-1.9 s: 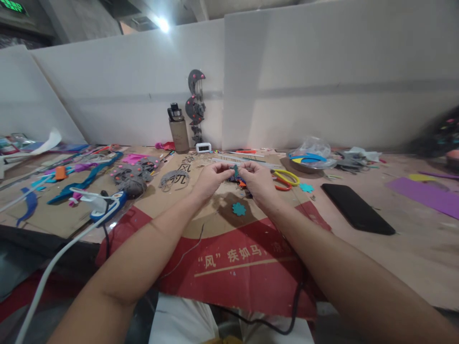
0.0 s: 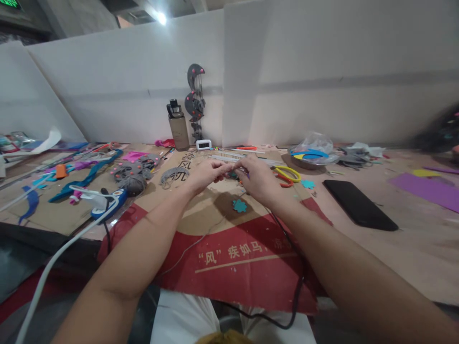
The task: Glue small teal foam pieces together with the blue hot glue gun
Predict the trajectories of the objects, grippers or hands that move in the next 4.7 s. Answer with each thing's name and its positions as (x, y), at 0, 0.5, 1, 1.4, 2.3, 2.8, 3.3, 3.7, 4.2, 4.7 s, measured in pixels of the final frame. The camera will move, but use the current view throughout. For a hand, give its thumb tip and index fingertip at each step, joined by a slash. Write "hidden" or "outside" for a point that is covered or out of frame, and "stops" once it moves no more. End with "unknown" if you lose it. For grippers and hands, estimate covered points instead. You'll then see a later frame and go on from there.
small teal foam flower on gray string: (235, 169) (233, 171) (234, 164) (231, 165) (206, 150) stops
blue hot glue gun: (241, 181) (241, 181) (241, 181) (241, 181) (243, 179) (248, 150) (236, 156) stops
left hand: (234, 164)/(231, 175) (234, 168)/(230, 169) (237, 169)/(230, 168) (235, 165)/(230, 170) (211, 151)/(208, 152) (210, 152)/(204, 154) (213, 153)/(207, 155) stops
right hand: (238, 170)/(234, 172) (239, 168)/(238, 168) (239, 163)/(240, 165) (238, 166)/(238, 165) (247, 186)/(251, 184) (244, 168)/(243, 159) (235, 171)/(233, 164) (234, 171)/(232, 161) stops

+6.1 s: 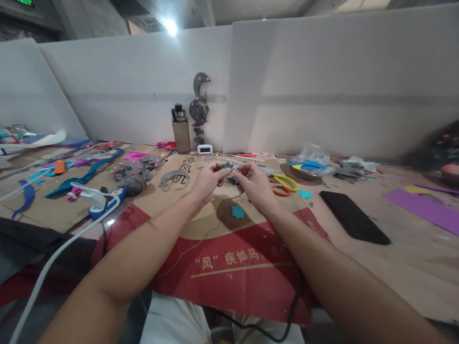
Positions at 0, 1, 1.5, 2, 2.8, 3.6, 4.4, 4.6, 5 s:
small teal foam flower on gray string: (229, 167) (235, 173) (237, 172) (234, 172) (236, 176) (236, 172) (230, 173) (232, 177) (234, 177)
left hand: (233, 169)/(227, 170) (239, 175)/(235, 172) (240, 175)/(239, 173) (234, 175)/(232, 176) (236, 177)/(237, 176) (237, 175)/(234, 176) (231, 171)/(226, 172) stops
right hand: (233, 173)/(238, 170) (242, 168)/(240, 179) (243, 167)/(242, 181) (238, 170)/(239, 178) stops

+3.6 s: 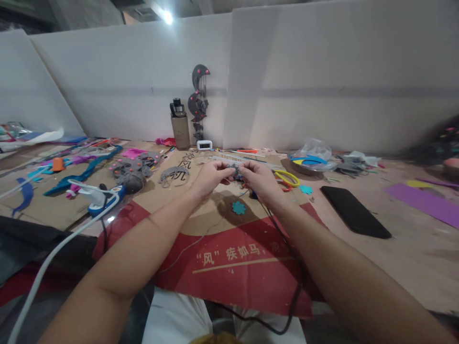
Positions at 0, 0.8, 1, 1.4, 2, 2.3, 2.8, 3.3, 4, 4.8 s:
small teal foam flower on gray string: (237, 168) (230, 169) (232, 173) (234, 173) (236, 173) (235, 174) (233, 173) (233, 171) (233, 169) (207, 149)
left hand: (237, 170)/(234, 172) (231, 167)/(226, 168) (232, 168)/(228, 169) (234, 170)/(229, 169) (239, 171)/(235, 171) (234, 173)/(236, 171) (236, 169)/(233, 170) (235, 167)/(232, 170) (234, 167)/(232, 170) (203, 145)/(204, 146)

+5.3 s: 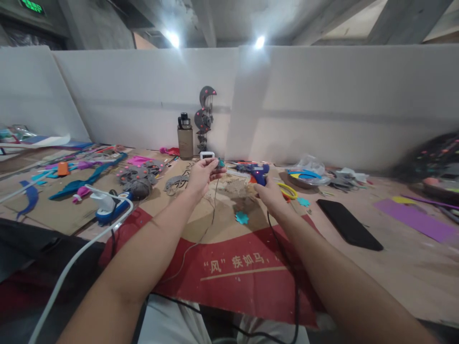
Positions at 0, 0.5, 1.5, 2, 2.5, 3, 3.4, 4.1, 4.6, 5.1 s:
blue hot glue gun: (257, 172) (250, 169) (247, 171) stops
right hand: (254, 186)/(254, 181) (245, 183)/(243, 175) (243, 185)/(242, 179) stops

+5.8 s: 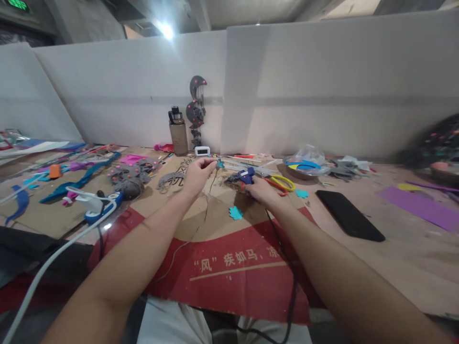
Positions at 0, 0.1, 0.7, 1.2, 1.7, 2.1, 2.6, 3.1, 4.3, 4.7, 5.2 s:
small teal foam flower on gray string: (220, 164) (223, 166) (228, 169) (231, 172) (230, 174) (230, 175) (232, 177) (229, 179) (228, 176) (222, 169) (221, 167)
blue hot glue gun: (243, 177) (246, 180) hidden hidden hidden hidden hidden hidden hidden hidden (245, 188)
left hand: (217, 162)/(217, 162) (220, 164)/(220, 163) (225, 170)/(227, 170) (229, 170)/(229, 170) (231, 172)/(229, 173) (230, 173)/(229, 174) (232, 175)/(230, 175) (230, 177)/(227, 178) (228, 173)/(225, 173) (221, 168)/(217, 167) (219, 166)/(216, 165)
right hand: (244, 186)/(250, 185) (245, 184)/(253, 184) (228, 173)/(235, 172) (234, 169)/(236, 174) (233, 172)/(238, 177) (232, 173)/(233, 176) (234, 176)/(235, 180) (231, 178)/(234, 181) (231, 179)/(232, 178) (230, 179)/(231, 179) (243, 175)/(241, 172)

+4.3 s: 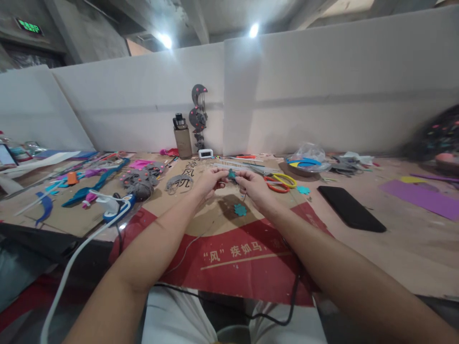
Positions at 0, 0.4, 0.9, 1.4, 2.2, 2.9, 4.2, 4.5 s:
small teal foam flower on gray string: (232, 175) (226, 169) (225, 168) (226, 181) (232, 180) (225, 192) stops
left hand: (231, 172)/(228, 172) (224, 168)/(221, 167) (223, 167)/(219, 166) (224, 180)/(222, 179) (228, 176)/(227, 182) (220, 187)/(219, 188) (242, 177)/(235, 178) (243, 176)/(235, 178)
right hand: (235, 178)/(236, 177) (233, 178)/(234, 178) (245, 174)/(244, 171) (242, 172)/(245, 172) (237, 174)/(241, 177) (233, 194)/(225, 192) (237, 176)/(240, 175) (236, 176)/(239, 174)

